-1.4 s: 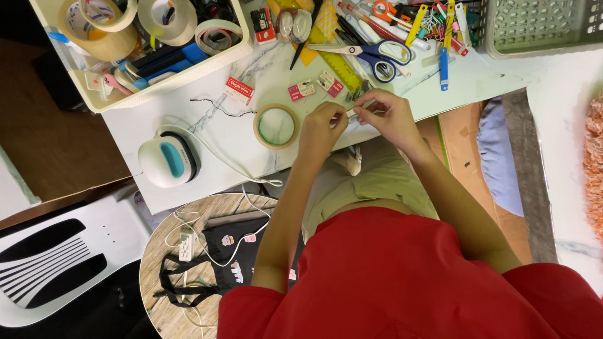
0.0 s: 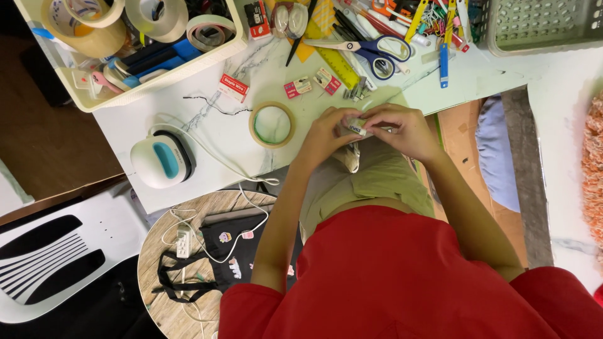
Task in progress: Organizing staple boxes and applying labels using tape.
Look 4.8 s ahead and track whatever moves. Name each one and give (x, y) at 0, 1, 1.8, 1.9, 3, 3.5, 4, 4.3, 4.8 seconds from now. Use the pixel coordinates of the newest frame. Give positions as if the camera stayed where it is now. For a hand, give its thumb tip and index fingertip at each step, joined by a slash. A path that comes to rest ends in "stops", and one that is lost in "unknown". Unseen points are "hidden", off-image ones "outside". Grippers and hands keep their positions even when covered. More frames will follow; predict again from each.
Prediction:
small white staple box: (356, 128) (360, 125) (364, 121) stops
short strip of masking tape: (361, 121) (365, 119) (370, 116) (372, 116) hidden hidden hidden hidden hidden
left hand: (359, 139)/(358, 113) (363, 134)/(363, 113) (367, 133)/(364, 111) (367, 132)/(365, 112) (370, 133)/(368, 114) (369, 131)/(367, 113) stops
right hand: (371, 131)/(366, 125) (372, 130)/(370, 125) (372, 123)/(370, 108) (375, 122)/(373, 112) (376, 123)/(380, 114) (377, 125)/(376, 114) (375, 122)/(374, 112) (376, 124)/(375, 112) (372, 116)/(372, 108)

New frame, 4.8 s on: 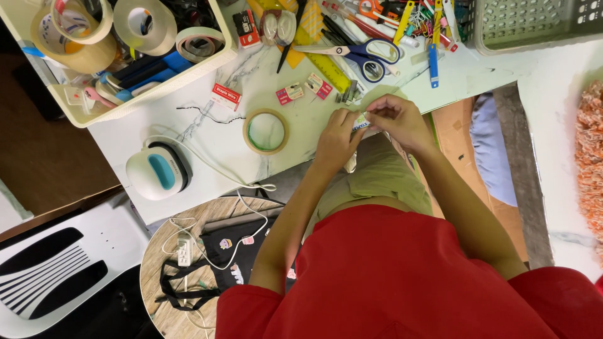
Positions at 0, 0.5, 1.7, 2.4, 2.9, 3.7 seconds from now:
right hand: (368, 117)/(368, 110) (368, 116)/(369, 112) (372, 118)/(369, 114) (367, 122)/(370, 113) (363, 130)/(365, 121) (357, 117)/(358, 111)

